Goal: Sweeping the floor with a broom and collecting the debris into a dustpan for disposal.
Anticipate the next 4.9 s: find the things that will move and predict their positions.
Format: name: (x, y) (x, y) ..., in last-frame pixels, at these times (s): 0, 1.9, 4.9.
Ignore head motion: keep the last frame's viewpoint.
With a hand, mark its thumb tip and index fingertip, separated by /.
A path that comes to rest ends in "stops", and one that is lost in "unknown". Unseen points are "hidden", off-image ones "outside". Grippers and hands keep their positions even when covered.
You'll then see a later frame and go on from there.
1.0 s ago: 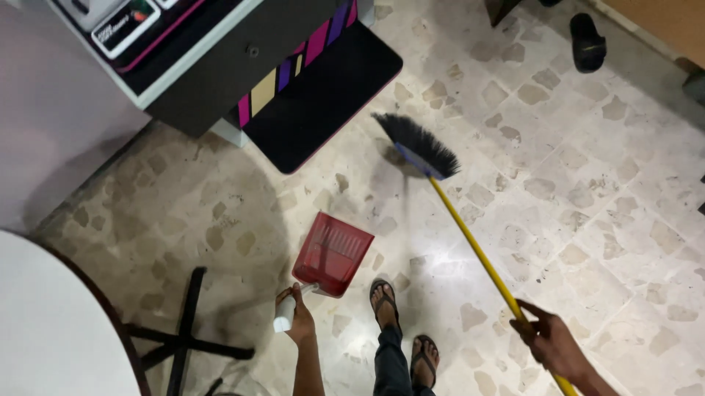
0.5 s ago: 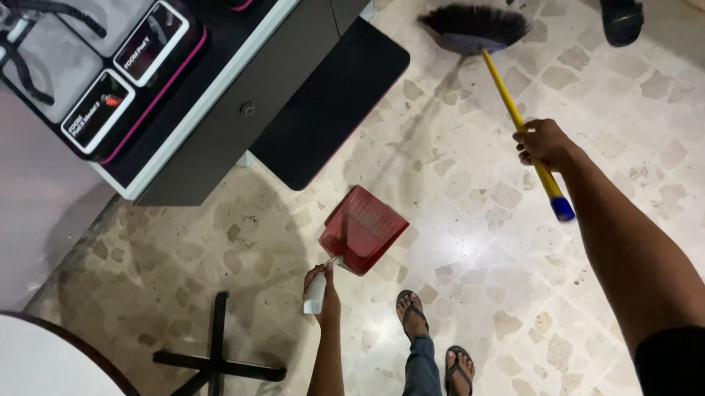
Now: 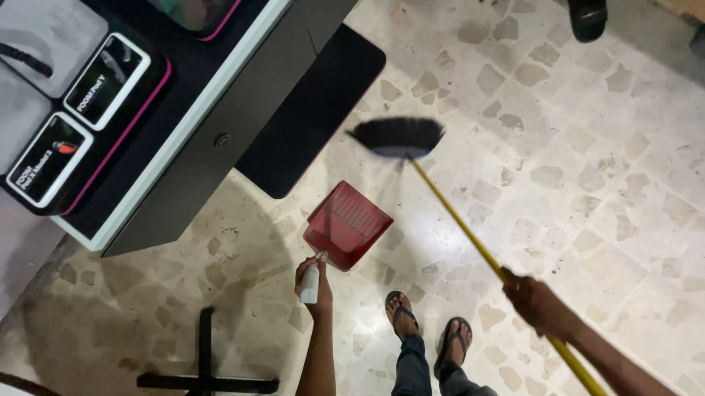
red dustpan with long white-grip handle: (345, 230) (440, 207) (316, 377)
left hand: (323, 259)/(318, 261) (396, 224)/(396, 220) outside

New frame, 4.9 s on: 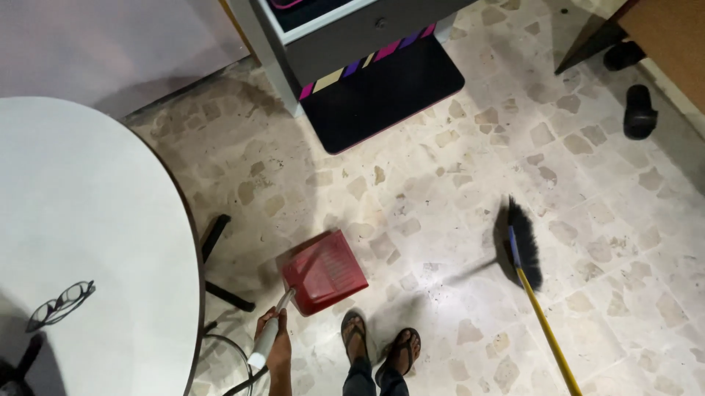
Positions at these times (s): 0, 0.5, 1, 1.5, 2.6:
broom with yellow handle and black bristles: hidden hidden (377, 343) (321, 253) (387, 295)
red dustpan with long white-grip handle: (322, 275) (308, 314) (287, 327) (261, 367) (278, 339)
left hand: (282, 313)/(276, 315) (284, 350)/(278, 345) (265, 366)/(258, 364) outside (252, 389)/(246, 383)

